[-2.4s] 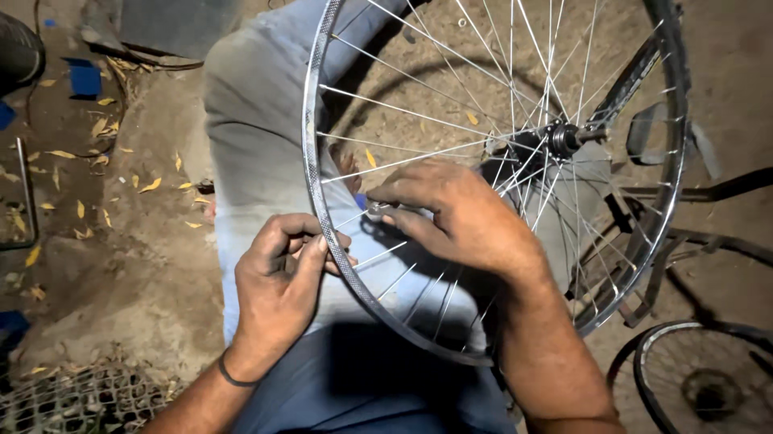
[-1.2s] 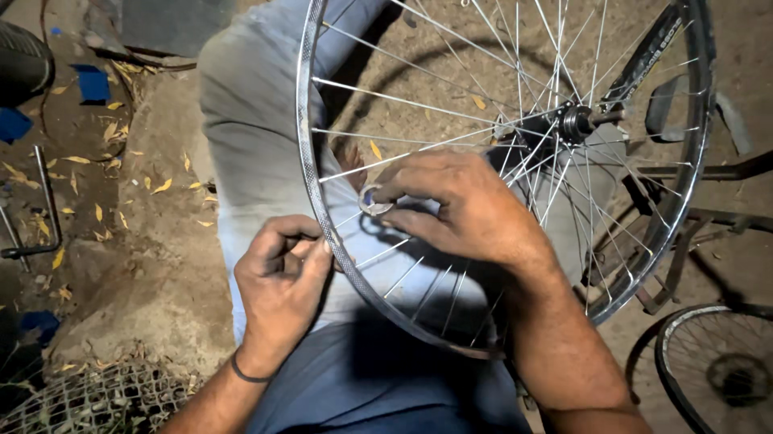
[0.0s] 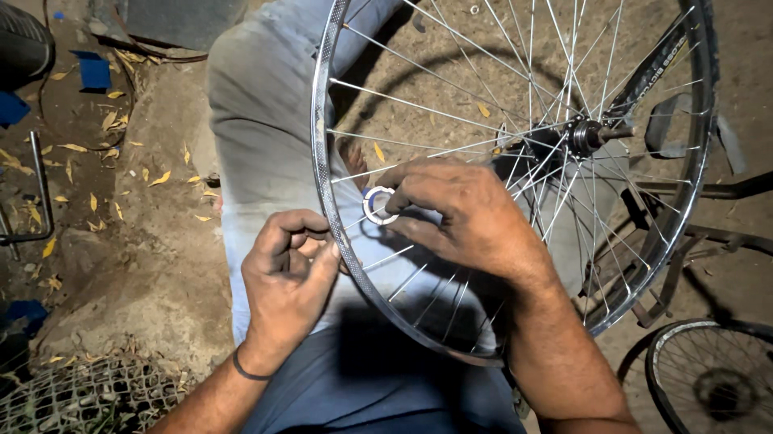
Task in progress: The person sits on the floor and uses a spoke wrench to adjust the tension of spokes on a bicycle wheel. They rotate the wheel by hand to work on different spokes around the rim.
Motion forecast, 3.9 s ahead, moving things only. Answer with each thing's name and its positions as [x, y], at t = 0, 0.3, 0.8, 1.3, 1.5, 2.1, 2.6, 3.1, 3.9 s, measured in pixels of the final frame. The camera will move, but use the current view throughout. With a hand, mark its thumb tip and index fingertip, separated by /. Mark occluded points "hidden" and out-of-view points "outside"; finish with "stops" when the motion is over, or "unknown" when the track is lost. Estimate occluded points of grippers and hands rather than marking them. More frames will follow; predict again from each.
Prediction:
round metal spoke wrench: [380, 205] [381, 203] [383, 201] [383, 201] [383, 202] [383, 201] [382, 201] [398, 169] [403, 166]
left hand: [334, 243]/[325, 227] [336, 241]/[327, 225] [336, 240]/[329, 223] [338, 239]/[329, 222] [337, 239]/[331, 224] [340, 239]/[330, 220] [336, 235]/[331, 218] [353, 208]/[320, 136] [319, 189]/[315, 176]
right hand: [393, 224]/[398, 205] [393, 224]/[397, 204] [393, 223]/[398, 203] [393, 222]/[399, 202] [393, 222]/[398, 203] [395, 221]/[398, 202] [397, 221]/[401, 201] [404, 201]/[414, 176] [407, 192]/[414, 171]

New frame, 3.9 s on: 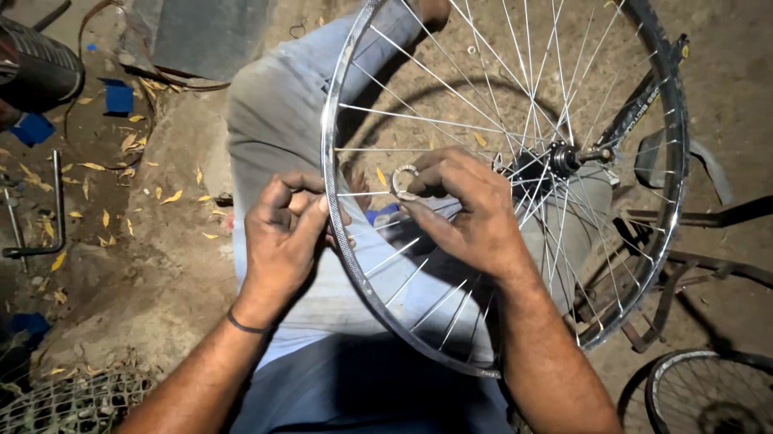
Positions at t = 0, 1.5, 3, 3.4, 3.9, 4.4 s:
chrome spoked bicycle wheel: [505, 163] [509, 183] [503, 172] [508, 170] stops
round metal spoke wrench: [407, 182] [369, 220] [360, 206] [358, 205] [359, 215] [361, 203]
left hand: [329, 202]/[326, 190] [355, 236]/[337, 204] [347, 244]/[331, 203] stops
right hand: [410, 206]/[418, 186] [367, 226]/[368, 194] [371, 225]/[366, 186] [367, 228]/[362, 183] [367, 231]/[366, 192] [370, 226]/[376, 189]

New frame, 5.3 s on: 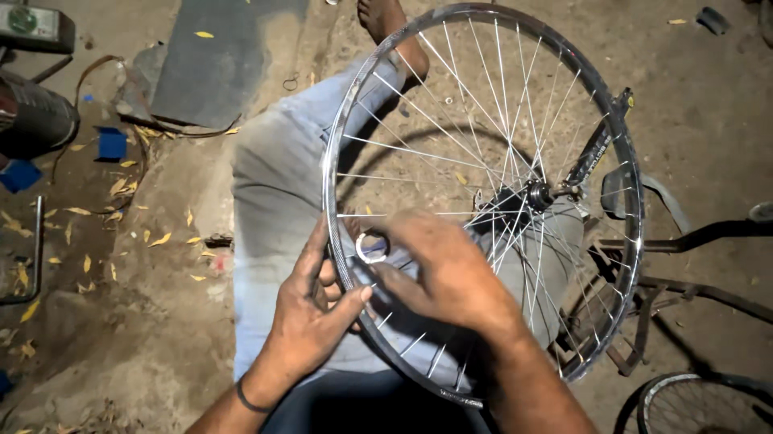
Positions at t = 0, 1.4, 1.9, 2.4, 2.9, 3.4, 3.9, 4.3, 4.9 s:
chrome spoked bicycle wheel: [484, 203] [490, 199] [496, 200] [495, 198] [495, 199] [496, 202] [496, 202] [509, 220] [508, 225]
left hand: [367, 293]/[327, 211] [368, 295]/[333, 211] [369, 295]/[336, 211] [367, 295]/[333, 210] [368, 295]/[334, 211] [368, 297]/[335, 213] [366, 296]/[334, 215] [370, 299]/[341, 224] [371, 301]/[339, 223]
right hand: [389, 265]/[380, 225] [366, 272]/[358, 238] [366, 274]/[360, 240] [366, 271]/[362, 238] [362, 267]/[357, 236] [366, 269]/[361, 233] [367, 270]/[360, 231] [376, 273]/[376, 244] [374, 273]/[371, 245]

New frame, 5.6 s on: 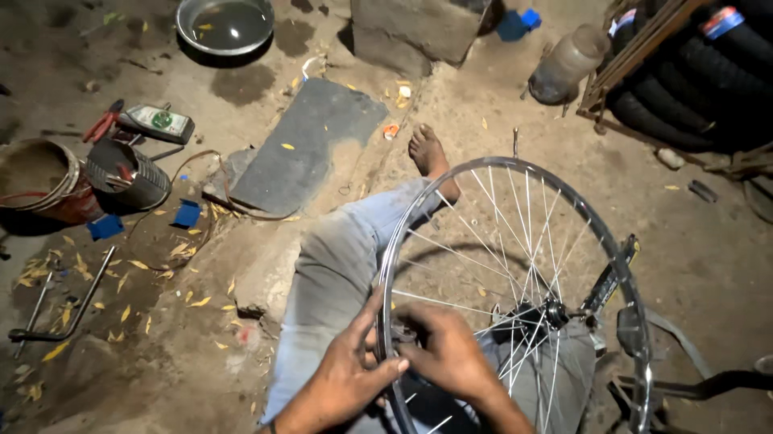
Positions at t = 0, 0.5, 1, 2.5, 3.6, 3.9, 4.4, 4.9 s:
chrome spoked bicycle wheel: [515, 321] [511, 316] [504, 315] [504, 312] [504, 294] stops
round metal spoke wrench: [405, 334] [399, 306] [415, 315] [394, 337] [398, 327] [401, 322] stops
left hand: [401, 362]/[381, 286] [390, 337]/[377, 268] [363, 345]/[364, 322] [366, 347]/[368, 339] [373, 337]/[373, 328] stops
right hand: [402, 343]/[396, 309] [398, 322]/[403, 308] [418, 334]/[414, 299] [393, 349]/[399, 323] [398, 338]/[398, 306] [411, 343]/[414, 321] stops

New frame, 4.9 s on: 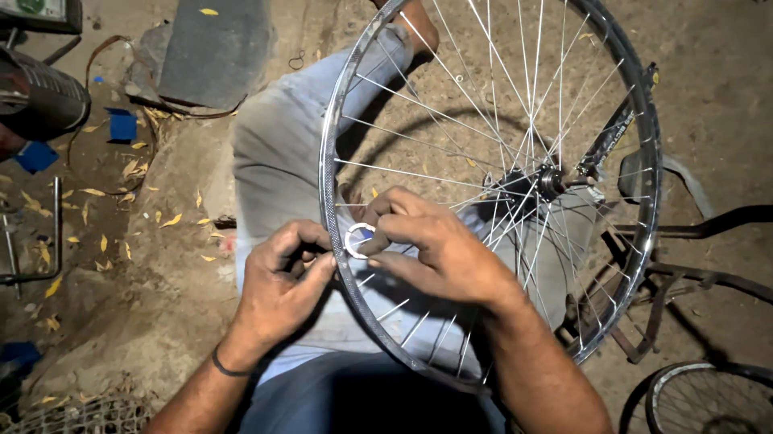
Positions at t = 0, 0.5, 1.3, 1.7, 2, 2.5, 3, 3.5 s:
chrome spoked bicycle wheel: [492, 186] [493, 189] [490, 186] [488, 185] [489, 184] [501, 200] [487, 190] [495, 188]
round metal spoke wrench: [361, 241] [364, 242] [359, 244] [359, 240] [356, 240] [359, 225] [418, 189] [389, 227]
left hand: [332, 259]/[328, 245] [335, 260]/[331, 248] [334, 259]/[329, 248] [333, 258]/[329, 248] [335, 261]/[330, 245] [376, 290]/[331, 194] [325, 262]/[325, 235] [330, 253]/[326, 240]
right hand: [372, 265]/[370, 238] [374, 271]/[372, 244] [360, 248]/[368, 225] [373, 266]/[376, 239] [357, 249]/[357, 221] [360, 247]/[356, 210] [420, 222]/[426, 187] [395, 241]/[380, 216]

